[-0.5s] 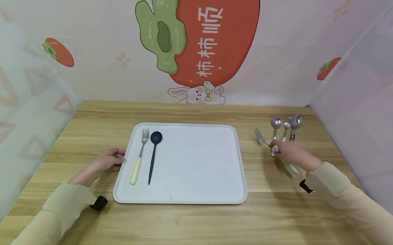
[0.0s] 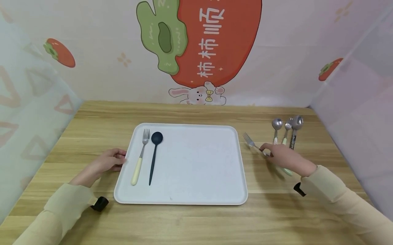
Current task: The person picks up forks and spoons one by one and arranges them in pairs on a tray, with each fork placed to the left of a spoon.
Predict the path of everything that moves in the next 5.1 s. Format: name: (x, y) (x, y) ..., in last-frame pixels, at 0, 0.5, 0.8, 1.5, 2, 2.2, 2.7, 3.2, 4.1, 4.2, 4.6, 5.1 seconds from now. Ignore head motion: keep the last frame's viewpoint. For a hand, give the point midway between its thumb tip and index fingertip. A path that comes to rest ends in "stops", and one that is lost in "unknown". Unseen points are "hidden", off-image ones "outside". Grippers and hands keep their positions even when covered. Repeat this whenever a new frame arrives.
fork with pale green handle: (267, 154) (255, 153) (246, 154) (222, 155) (207, 156) (201, 156) (186, 153) (175, 154) (167, 157) stops
right hand: (262, 154) (251, 155) (241, 155) (218, 156) (203, 157) (196, 156) (180, 153) (170, 154) (164, 158) stops

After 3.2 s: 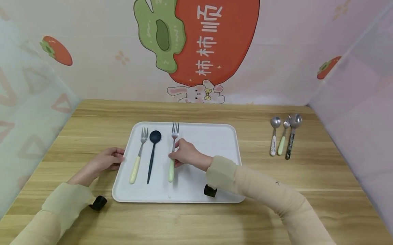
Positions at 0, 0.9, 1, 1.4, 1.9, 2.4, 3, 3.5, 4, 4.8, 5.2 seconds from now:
fork with pale green handle: (173, 152) (165, 155) stops
right hand: (168, 153) (162, 156) (162, 156) (162, 156) (162, 156) (172, 160) (194, 163) (216, 151) unknown

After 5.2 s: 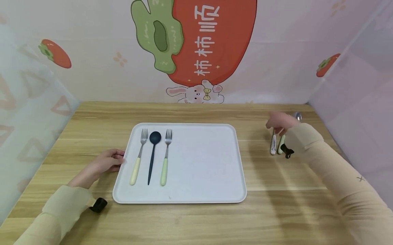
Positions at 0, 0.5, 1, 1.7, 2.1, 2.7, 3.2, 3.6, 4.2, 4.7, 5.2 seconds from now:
spoon with white patterned handle: (274, 136) (274, 136) (273, 135) (267, 137) (261, 140) (247, 143) (233, 146) (219, 153) (203, 158) (194, 159) (183, 159)
right hand: (266, 126) (270, 130) (269, 139) (265, 138) (257, 138) (242, 141) (229, 146) (215, 152) (202, 158) (190, 161) (179, 164)

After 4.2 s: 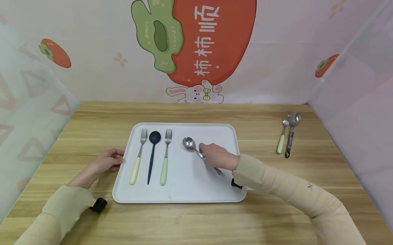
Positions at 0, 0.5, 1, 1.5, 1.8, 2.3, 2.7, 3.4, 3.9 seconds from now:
spoon with white patterned handle: (203, 157) (193, 159) (183, 159) (180, 158) stops
right hand: (201, 157) (190, 161) (179, 163) (175, 162) (174, 161) (174, 160) (175, 160) (193, 155) (210, 155)

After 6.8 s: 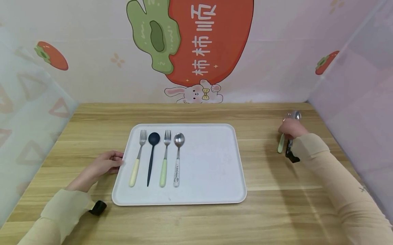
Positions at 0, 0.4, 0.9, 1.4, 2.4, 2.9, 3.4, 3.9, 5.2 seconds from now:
fork with pale green handle: hidden hidden (277, 136) (271, 142) (247, 145) (232, 148) (220, 153) (208, 157) (192, 158)

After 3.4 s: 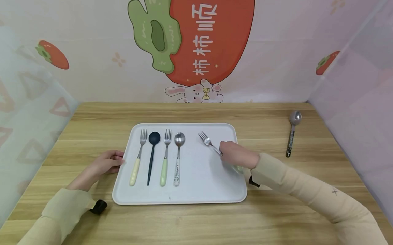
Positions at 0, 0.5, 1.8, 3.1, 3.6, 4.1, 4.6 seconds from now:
fork with pale green handle: (220, 152) (208, 156) (192, 157) stops
right hand: (221, 156) (205, 158) (190, 159) (210, 155) (230, 145) (252, 140) (269, 134)

